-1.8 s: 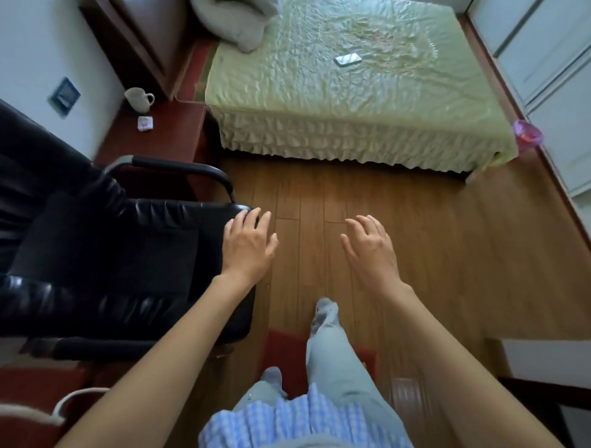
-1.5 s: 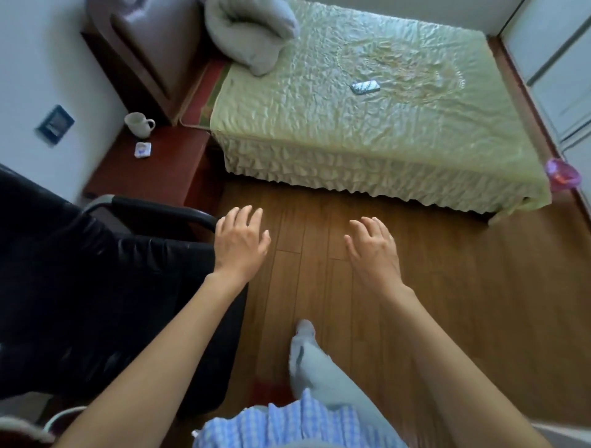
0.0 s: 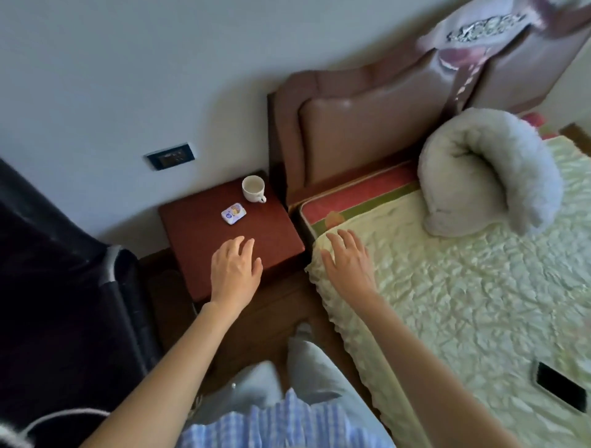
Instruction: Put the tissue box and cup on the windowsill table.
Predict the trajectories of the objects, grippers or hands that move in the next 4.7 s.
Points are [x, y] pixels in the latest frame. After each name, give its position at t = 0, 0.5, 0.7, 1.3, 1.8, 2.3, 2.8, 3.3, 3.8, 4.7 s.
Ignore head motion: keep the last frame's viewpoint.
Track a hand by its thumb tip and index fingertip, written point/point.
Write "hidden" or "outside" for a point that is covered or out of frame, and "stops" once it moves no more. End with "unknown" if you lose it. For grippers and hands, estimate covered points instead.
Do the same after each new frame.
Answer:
small purple tissue pack: [234, 213] [234, 213] [234, 213] [234, 213] [241, 217] [236, 216] [217, 219] [187, 315] outside outside
white mug: [254, 189] [254, 189] [254, 189] [254, 189] [254, 189] [252, 186] [261, 200] [236, 257] outside outside
left hand: [256, 262]/[248, 243] [242, 233]/[232, 222] [239, 230]/[230, 220] [241, 218]/[232, 206] [240, 223]/[235, 209] [237, 219]/[233, 207] [218, 219]/[207, 211] [191, 311]/[165, 312] outside unknown
right hand: [324, 248]/[330, 233] [286, 211]/[287, 203] [275, 209]/[276, 199] [269, 205]/[270, 196] [260, 203]/[265, 197] [259, 190]/[263, 191] [264, 194]/[267, 194] [239, 253]/[244, 249] outside outside

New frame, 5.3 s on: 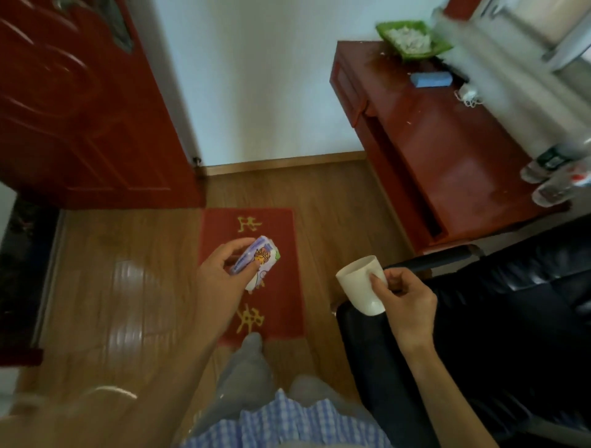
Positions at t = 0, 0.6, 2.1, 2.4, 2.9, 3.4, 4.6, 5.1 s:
small purple tissue pack: [257, 261] [302, 146] [442, 80] [444, 90] stops
white mug: [363, 285] [369, 171] [480, 81] [480, 83] [486, 89] [495, 102] [509, 125] [504, 132]
left hand: [258, 264]/[257, 240] [303, 148]/[305, 134] [442, 80]/[448, 75] [445, 89]/[447, 87] [442, 95]/[444, 87] [430, 125]/[440, 120] stops
right hand: [373, 278]/[378, 281] [379, 161]/[381, 163] [486, 82]/[488, 80] [486, 85]/[488, 82] [492, 90]/[493, 88] [501, 103]/[501, 104] [500, 128]/[496, 133] [491, 135]/[489, 140]

